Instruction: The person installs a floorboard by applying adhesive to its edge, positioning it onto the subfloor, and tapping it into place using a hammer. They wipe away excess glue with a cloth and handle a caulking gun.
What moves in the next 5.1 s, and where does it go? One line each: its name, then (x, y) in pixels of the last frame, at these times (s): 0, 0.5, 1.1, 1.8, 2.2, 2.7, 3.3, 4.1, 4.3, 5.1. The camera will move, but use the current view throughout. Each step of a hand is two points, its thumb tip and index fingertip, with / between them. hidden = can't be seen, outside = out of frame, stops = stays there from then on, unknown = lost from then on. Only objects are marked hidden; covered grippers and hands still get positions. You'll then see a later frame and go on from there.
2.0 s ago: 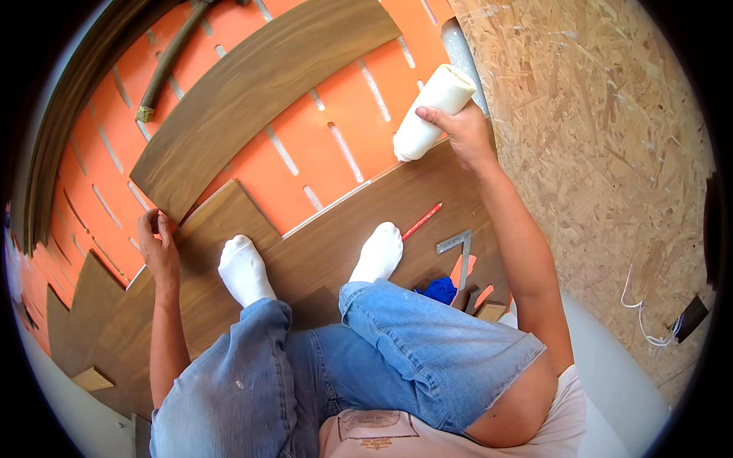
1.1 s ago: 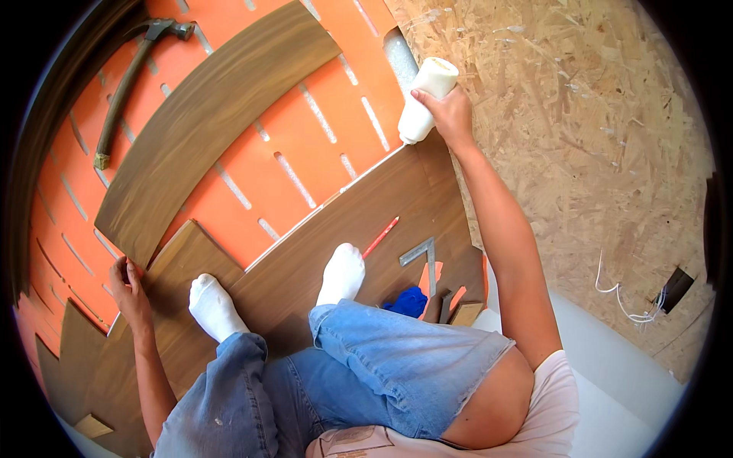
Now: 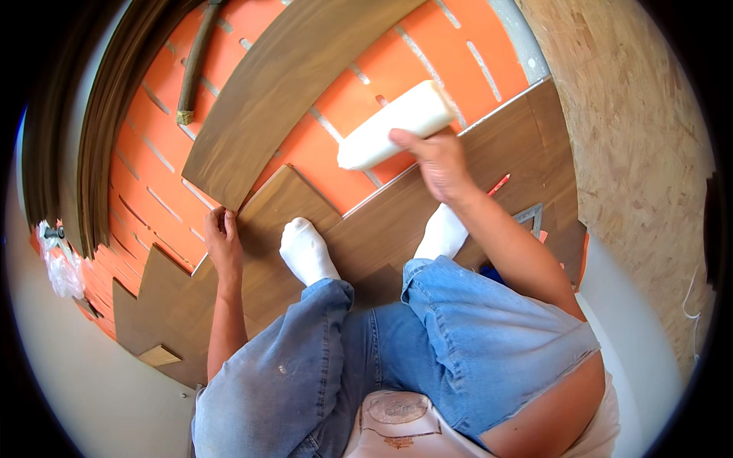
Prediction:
white glue bottle: (395, 126) (345, 125) (375, 163) (564, 185) (572, 177) stops
short brown floorboard: (286, 69) (286, 69) (286, 69) (303, 47) (298, 45) (283, 72) (347, 98) (404, 98) (414, 92) (425, 103)
left hand: (228, 210)/(226, 209) (224, 210)/(225, 211) (211, 195)/(213, 203) (201, 187)/(208, 179) (199, 200)/(197, 188) (196, 210)/(198, 190) (240, 213)/(241, 183) (287, 150)/(281, 133) (288, 157)/(281, 137) (281, 178)/(277, 156)
right hand: (398, 130)/(399, 109) (335, 135)/(337, 117) (363, 174)/(365, 156) (565, 170)/(539, 166) (555, 169)/(543, 168) (419, 96)/(408, 109) (419, 89)/(409, 96) (469, 88)/(468, 102) (464, 91)/(460, 106) (465, 117)/(460, 131)

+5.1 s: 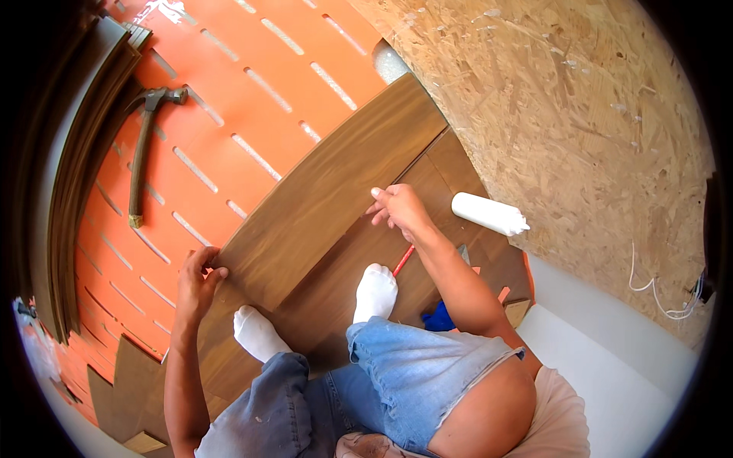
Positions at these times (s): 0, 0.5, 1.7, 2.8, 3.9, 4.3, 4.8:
left hand: (224, 272)/(218, 252) (238, 260)/(230, 244) (254, 250)/(236, 243) (247, 251)/(235, 246) (319, 249)/(318, 217) (289, 229)/(276, 200) (275, 232)/(261, 209)
right hand: (374, 189)/(372, 202) (390, 182)/(388, 193) (358, 122)/(364, 111) (312, 251)/(285, 231) (341, 122)/(348, 120) (335, 120)/(344, 121) (325, 125)/(339, 128)

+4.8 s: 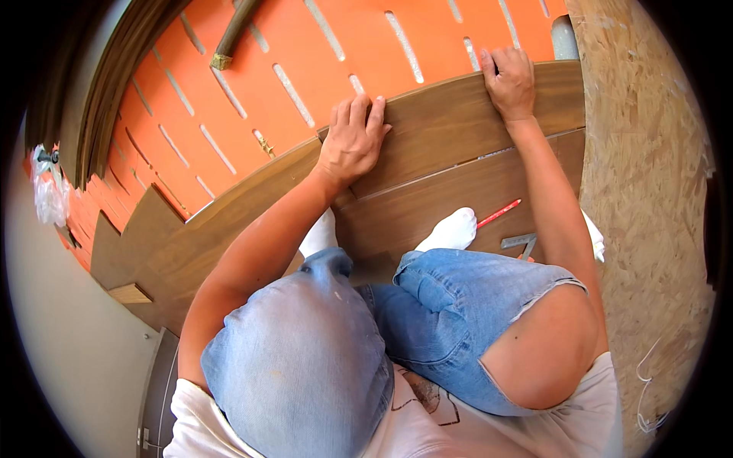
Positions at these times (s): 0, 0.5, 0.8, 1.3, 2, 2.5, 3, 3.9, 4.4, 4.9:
short brown floorboard: (452, 124) (459, 124) (458, 130) (462, 123) (469, 113) stops
claw hammer: (244, 14) (244, 14) (244, 14) (244, 14) (244, 14) (244, 14) (244, 14) (340, 6) (407, 22) (410, 19)
left hand: (384, 128)/(383, 98) (383, 128)/(374, 101) (385, 133)/(376, 105) (339, 158)/(340, 130) (296, 253)/(289, 241) (312, 245)/(304, 232) (250, 118)/(243, 101) (340, 10)/outside (404, 29)/(402, 16) (414, 27)/(418, 9)
right hand: (483, 53)/(493, 63) (482, 57)/(491, 64) (482, 60)/(492, 68) (503, 113)/(489, 91) (444, 156)/(413, 136) (422, 168)/(391, 152) (464, 83)/(481, 48) (519, 136)/(534, 117) stops

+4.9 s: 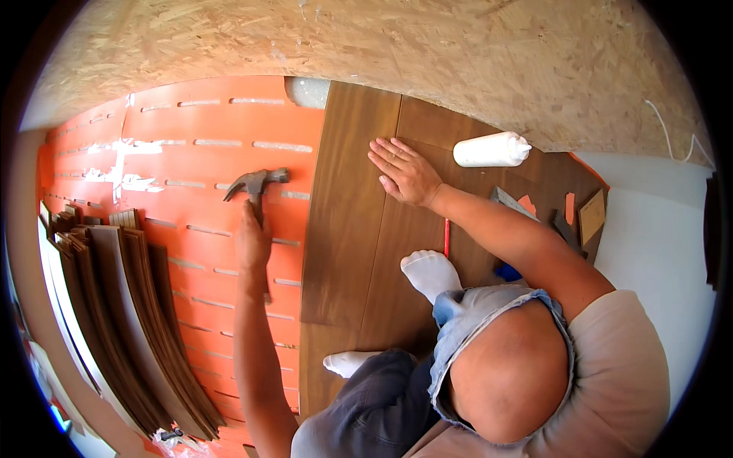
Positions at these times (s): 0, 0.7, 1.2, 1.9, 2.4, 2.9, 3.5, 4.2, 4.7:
claw hammer: (257, 223) (261, 238) (266, 271) (270, 293) (256, 294) (227, 276) (236, 281) (242, 269) (242, 269)
blue cloth: (506, 271) (506, 271) (506, 271) (506, 271) (506, 271) (506, 271) (485, 225) (357, 290) (346, 279)
left hand: (267, 215)/(256, 203) (269, 236)/(254, 215) (273, 265)/(257, 242) (276, 290)/(259, 268) (261, 287)/(243, 268) (236, 272)/(217, 255) (230, 281)/(219, 271) (285, 363)/(278, 359) (324, 382)/(316, 379)
right hand: (386, 175)/(376, 154) (388, 173)/(377, 154) (389, 171)/(377, 153) (388, 243)/(385, 216) (386, 196)/(383, 173) (440, 233)/(434, 219) (489, 238)/(483, 221) (379, 283)/(359, 273) (369, 254)/(357, 264)

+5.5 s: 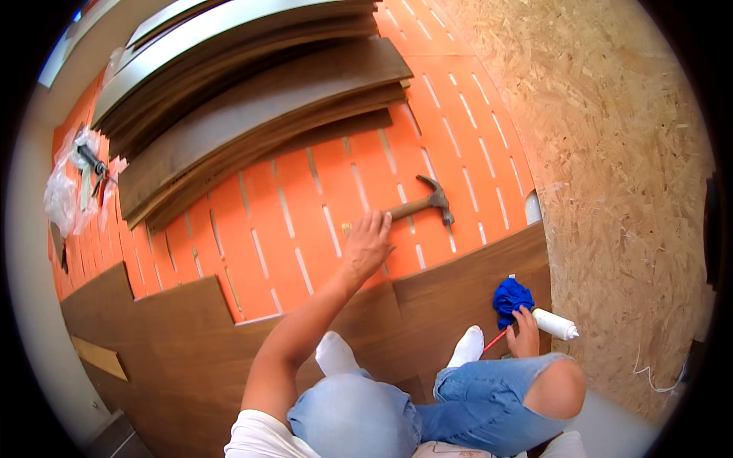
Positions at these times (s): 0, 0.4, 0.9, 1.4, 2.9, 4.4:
white glue bottle: (554, 324) (554, 324) (554, 324) (558, 323) (315, 223) (254, 299)
claw hammer: (403, 211) (407, 186) (411, 139) stops
left hand: (389, 243)/(386, 215) (385, 195)/(391, 183) (394, 146)/(398, 133) (342, 323)/(355, 311) (357, 354)/(360, 345) (357, 356)/(361, 345)
right hand: (509, 329)/(514, 313) (477, 369)/(482, 357) (535, 351)/(539, 352) (555, 316)/(563, 317) (345, 222)/(344, 179) (291, 295)/(284, 261)

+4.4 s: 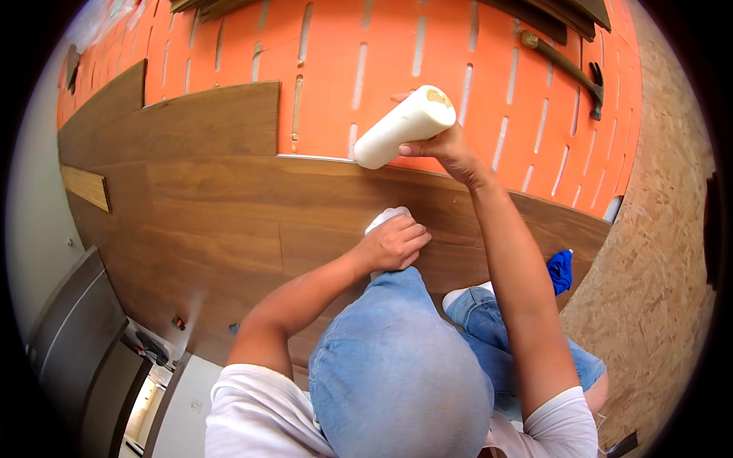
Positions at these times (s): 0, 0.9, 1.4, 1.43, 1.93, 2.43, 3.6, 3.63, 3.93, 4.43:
white glue bottle: (404, 127) (580, 179) (626, 209) (626, 210) (587, 268) (583, 277) (588, 266) stops
left hand: (414, 248)/(428, 238) (403, 248)/(421, 236) (397, 244)/(414, 234) (397, 244)/(414, 234) (417, 211)/(430, 198) outside outside outside outside outside
right hand: (400, 145)/(400, 100) (571, 182)/(575, 161) (620, 211)/(627, 198) (619, 212)/(626, 199) (587, 263)/(585, 249) (569, 273)/(569, 257) (607, 56)/(606, 64) (602, 53)/(599, 62) (597, 44)/(597, 64) (604, 49)/(600, 72)

